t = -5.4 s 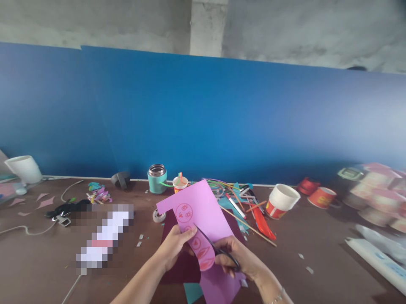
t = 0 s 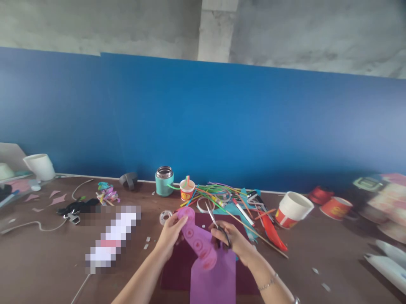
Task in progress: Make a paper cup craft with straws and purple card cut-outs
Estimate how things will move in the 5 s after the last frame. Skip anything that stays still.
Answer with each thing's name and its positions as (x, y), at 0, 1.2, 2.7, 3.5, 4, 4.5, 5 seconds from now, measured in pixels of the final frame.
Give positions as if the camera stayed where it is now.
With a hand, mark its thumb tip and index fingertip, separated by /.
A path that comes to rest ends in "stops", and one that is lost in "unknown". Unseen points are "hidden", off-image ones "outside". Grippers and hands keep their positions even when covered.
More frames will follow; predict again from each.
black-handled scissors: (217, 225) (222, 229) (211, 243) (211, 242) (211, 243) (211, 243) (212, 246)
purple card strip with red drawings: (198, 242) (191, 226) (191, 262) (192, 263) (192, 264) (189, 264) (183, 267)
left hand: (190, 216)/(190, 218) (202, 227)/(205, 240) (202, 232)/(202, 235) (202, 233)/(203, 235) (203, 233)/(204, 234) (201, 232)/(202, 236) (200, 238)/(202, 239)
right hand: (211, 232)/(211, 233) (214, 227)/(214, 233) (204, 252)/(209, 255) (204, 250)/(209, 254) (204, 249)/(209, 254) (205, 248)/(212, 255) (205, 255)/(211, 258)

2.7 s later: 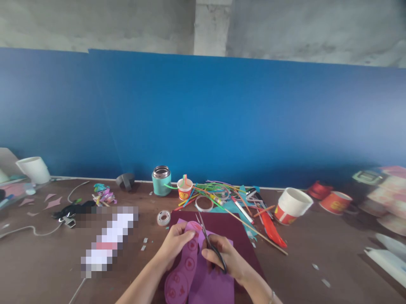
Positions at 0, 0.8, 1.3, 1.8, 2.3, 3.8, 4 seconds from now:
purple card strip with red drawings: (188, 263) (189, 264) (189, 265) (186, 266) (179, 269) (176, 237) (175, 236)
right hand: (202, 252)/(206, 255) (201, 250)/(207, 254) (201, 249)/(207, 254) (202, 248)/(210, 255) (203, 256)/(209, 258) (202, 244)/(208, 250) (201, 244)/(205, 249)

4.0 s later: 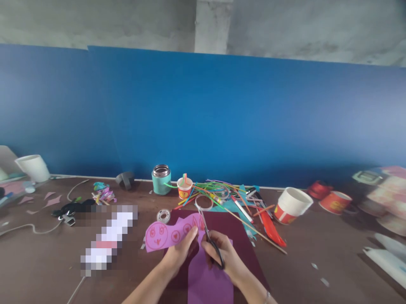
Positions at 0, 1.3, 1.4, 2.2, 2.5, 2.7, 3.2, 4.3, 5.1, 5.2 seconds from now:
black-handled scissors: (209, 236) (209, 238) (209, 238) (206, 245) stops
purple card strip with red drawings: (175, 235) (179, 209) (179, 209) (195, 209) (203, 202) (203, 201) (205, 203) (205, 205) stops
left hand: (197, 226)/(196, 241) (190, 219)/(189, 231) (191, 219)/(189, 230) (190, 220)/(187, 226) (192, 221)/(189, 226) (192, 222)/(190, 226) (193, 223)/(189, 227) (193, 223)/(189, 228) (195, 226)/(192, 230) (195, 226)/(192, 230)
right hand: (201, 243)/(205, 248) (201, 243)/(207, 249) (201, 243)/(206, 249) (198, 252)/(204, 256) (198, 253)/(203, 256) (199, 252)/(203, 255) (199, 252)/(202, 254) (197, 251)/(204, 255) (196, 250)/(201, 254) (196, 249)/(201, 253)

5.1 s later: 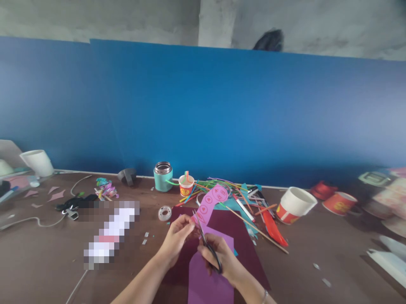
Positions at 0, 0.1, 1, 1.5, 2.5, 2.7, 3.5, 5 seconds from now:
black-handled scissors: (205, 241) (205, 242) (206, 241) (206, 242) (208, 245) (207, 249) (214, 234) (209, 236)
purple card strip with red drawings: (207, 204) (207, 204) (211, 205) (213, 207) (213, 217) (209, 214) (187, 213) (183, 223)
left hand: (196, 224)/(193, 227) (196, 223)/(193, 228) (197, 226)/(194, 229) (196, 228)/(194, 229) (193, 232)/(190, 233) (192, 221)/(196, 227) (197, 225)/(194, 223) (198, 223)/(206, 231)
right hand: (197, 247)/(202, 251) (197, 246)/(202, 250) (198, 247)/(203, 252) (198, 249)/(204, 253) (202, 256)/(206, 257) (203, 261)/(207, 261) (204, 240)/(207, 230) (199, 239)/(200, 238)

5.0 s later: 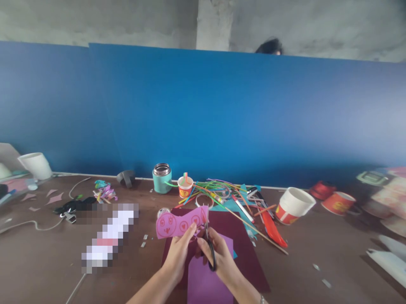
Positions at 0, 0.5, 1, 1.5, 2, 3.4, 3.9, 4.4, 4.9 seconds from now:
black-handled scissors: (208, 238) (209, 237) (209, 236) (208, 234) (207, 234) (206, 237) (206, 238) (208, 234) (218, 229)
purple card strip with red drawings: (182, 225) (184, 226) (182, 225) (182, 223) (180, 222) (178, 224) (176, 223) (173, 217) (196, 215)
left hand: (196, 225)/(204, 233) (198, 226)/(207, 240) (196, 226)/(203, 231) (194, 223)/(200, 225) (192, 221)/(196, 222) (196, 224)/(194, 223) (194, 224)/(193, 223) (191, 219)/(192, 232) (207, 238)/(205, 240)
right hand: (198, 241)/(199, 240) (201, 236)/(200, 241) (201, 235)/(203, 244) (200, 235)/(203, 243) (198, 236)/(202, 243) (196, 240)/(202, 246) (196, 240)/(203, 248) (200, 238)/(202, 242) (209, 231)/(211, 236)

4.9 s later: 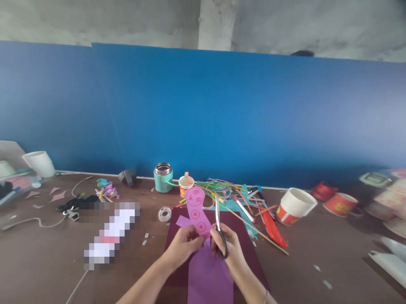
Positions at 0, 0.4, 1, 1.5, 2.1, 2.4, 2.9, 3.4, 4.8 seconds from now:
black-handled scissors: (218, 228) (216, 232) (204, 243) stops
purple card strip with red drawings: (197, 214) (210, 210) (202, 203) (204, 206) (205, 206) (205, 205) (205, 206) (205, 207) (208, 209)
left hand: (208, 236)/(205, 239) (204, 230)/(201, 235) (196, 223)/(193, 229) (197, 226)/(194, 231) stops
right hand: (210, 230)/(212, 235) (207, 232)/(210, 240) (197, 251)/(199, 253) (197, 252)/(200, 254) (197, 252)/(202, 255) (196, 251)/(202, 254) (195, 250)/(200, 254) stops

